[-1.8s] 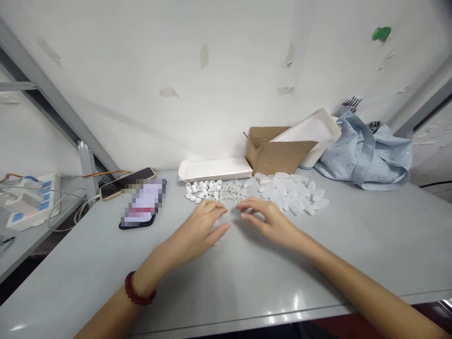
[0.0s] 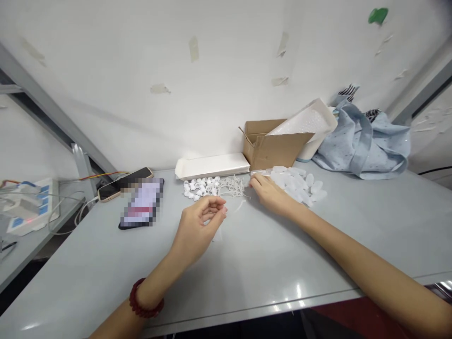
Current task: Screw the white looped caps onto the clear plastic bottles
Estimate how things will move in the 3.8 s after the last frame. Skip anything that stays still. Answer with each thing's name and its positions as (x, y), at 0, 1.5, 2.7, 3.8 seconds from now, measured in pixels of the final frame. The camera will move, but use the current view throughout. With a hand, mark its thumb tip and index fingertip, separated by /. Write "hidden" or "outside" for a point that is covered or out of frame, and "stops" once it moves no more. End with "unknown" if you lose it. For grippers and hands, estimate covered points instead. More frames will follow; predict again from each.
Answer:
left hand: (227, 210)/(225, 206) (228, 207)/(228, 206) (233, 211)/(233, 207) (234, 213)/(233, 213)
right hand: (262, 188)/(250, 188) (238, 214)/(228, 207) (241, 214)/(229, 206) (236, 220)/(235, 212)

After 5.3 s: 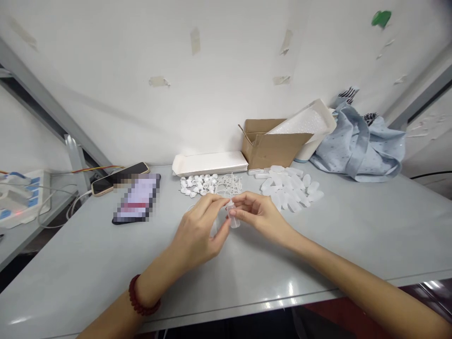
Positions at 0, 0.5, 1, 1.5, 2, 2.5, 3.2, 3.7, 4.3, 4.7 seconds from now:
clear plastic bottle: (233, 217) (227, 223) (221, 225) stops
white cap with thin tube: (230, 204) (227, 209) hidden hidden hidden hidden hidden hidden (218, 213) (218, 213)
left hand: (227, 219)/(232, 202) (227, 231)/(229, 215) (224, 234)/(224, 216) (221, 235)/(221, 216) (221, 236)/(221, 216) (219, 235)/(221, 214) (221, 235)/(220, 209) (219, 236)/(221, 214) (208, 201)/(210, 196) (203, 201)/(213, 197)
right hand: (230, 211)/(229, 204) (228, 208)/(228, 214) (243, 187)/(246, 195) (253, 179)/(254, 185) (257, 180)/(251, 171) (255, 179)/(250, 169) (260, 180)/(248, 178) (261, 177)/(249, 175) (254, 178)/(253, 171) (256, 179)/(261, 179)

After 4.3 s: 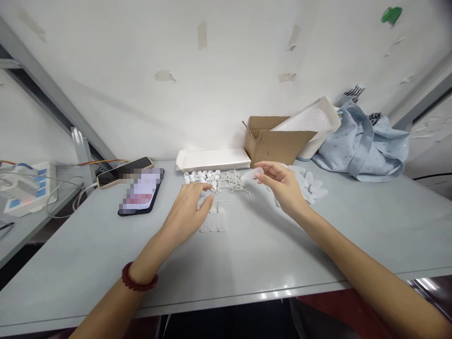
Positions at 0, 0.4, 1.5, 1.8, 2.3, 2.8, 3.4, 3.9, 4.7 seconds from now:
clear plastic bottle: (251, 173) (256, 171) (253, 173) (246, 179) (236, 192) (232, 198) (234, 198) (234, 198) (236, 201)
white cap with thin tube: hidden hidden (218, 178) (213, 178) (213, 184) (223, 193) (229, 189) (229, 189) (233, 191)
left hand: (212, 195)/(213, 190) (206, 196)/(216, 192) (205, 192)/(225, 185) (212, 181)/(215, 176) (215, 186)/(212, 183) (224, 198)/(227, 192) (222, 199)/(233, 195) (221, 199)/(231, 199) (237, 211)/(236, 191)
right hand: (257, 174)/(256, 167) (259, 175)/(264, 175) (256, 178)/(262, 179) (250, 180)/(255, 181) (240, 196)/(243, 190) (236, 201)/(237, 194) (236, 204)/(229, 190) (236, 202)/(231, 190) (237, 201)/(235, 192)

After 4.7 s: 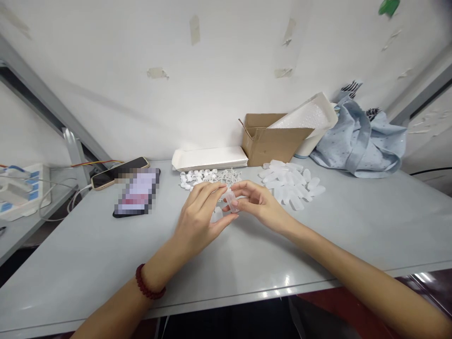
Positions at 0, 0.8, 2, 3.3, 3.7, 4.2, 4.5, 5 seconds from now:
clear plastic bottle: (232, 201) (230, 219) stops
white cap with thin tube: (229, 190) (228, 207) (226, 208) (225, 208) (225, 208) (225, 208) hidden hidden
clear plastic bottle: hidden hidden hidden (277, 193) (263, 198) (233, 200) (234, 200) (234, 207)
white cap with thin tube: hidden hidden hidden (217, 176) (198, 182) (218, 196) (220, 197) (224, 200)
left hand: (233, 210)/(231, 190) (232, 226)/(234, 209) (229, 228)/(231, 211) (219, 177)/(221, 180) (203, 183)/(200, 180) (221, 196)/(218, 197) (222, 196)/(223, 198) (223, 199)/(228, 201)
right hand: (232, 200)/(231, 191) (235, 207)/(234, 215) (235, 208)/(229, 211) (288, 188)/(273, 190) (272, 197)/(261, 198) (238, 207)/(235, 200) (238, 207)/(233, 200) (234, 216)/(233, 209)

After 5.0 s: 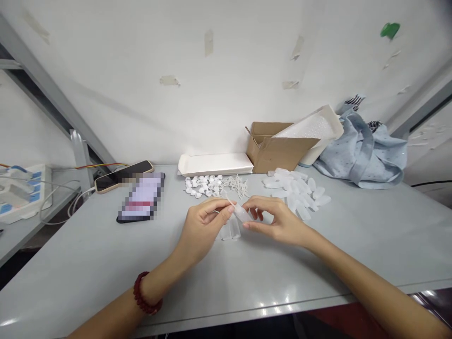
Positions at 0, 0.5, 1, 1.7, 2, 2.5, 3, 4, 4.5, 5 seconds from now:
clear plastic bottle: (243, 216) (245, 217) (250, 216) (250, 217) (248, 217) (248, 218) (246, 216) (251, 215) (248, 219) (244, 225)
white cap with thin tube: (234, 208) (236, 211) (240, 209) (241, 210) (241, 209) (240, 210) (239, 209) (247, 202) (243, 207) (241, 214)
left hand: (233, 208)/(238, 209) (239, 213)/(238, 213) (239, 215)/(240, 204) (241, 215)/(241, 208) (240, 215)/(239, 210) (240, 214)/(237, 211) (236, 210)/(235, 210) (247, 229)/(249, 208) (244, 228)/(243, 205) (241, 233)/(243, 211)
right hand: (244, 225)/(242, 218) (243, 226)/(243, 219) (243, 225)/(243, 216) (245, 222)/(240, 222) (244, 223)/(240, 224) (246, 220)/(236, 206) (246, 218)/(238, 210) (246, 202)/(249, 202) (247, 203)/(248, 210) (247, 218)/(247, 223)

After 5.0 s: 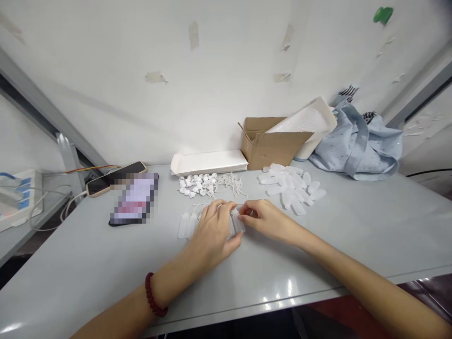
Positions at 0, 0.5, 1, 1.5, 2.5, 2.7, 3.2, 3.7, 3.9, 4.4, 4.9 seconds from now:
clear plastic bottle: hidden hidden hidden (264, 181) (262, 184) (257, 190) (239, 205) (241, 202) (246, 199) (235, 207) (234, 210)
white cap with thin tube: hidden hidden hidden hidden (234, 174) (227, 164) (217, 203) (225, 202) (222, 202) (224, 205) (226, 206)
left hand: (236, 231)/(237, 208) (234, 232)/(239, 209) (230, 219)/(232, 201) (222, 200)/(227, 197) (232, 173)/(234, 176) (226, 161)/(226, 162) (222, 195)/(218, 195) (224, 202)/(226, 202) (225, 200)/(225, 199) (226, 200)/(226, 202) (228, 201)/(228, 205)
right hand: (241, 216)/(242, 221) (239, 217)/(239, 221) (269, 183)/(263, 184) (276, 190)/(270, 185) (274, 188)/(263, 184) (263, 194)/(254, 188) (243, 210)/(236, 202) (241, 208)/(234, 193) (243, 202)/(244, 196) (238, 217)/(247, 213) (237, 218)/(247, 215)

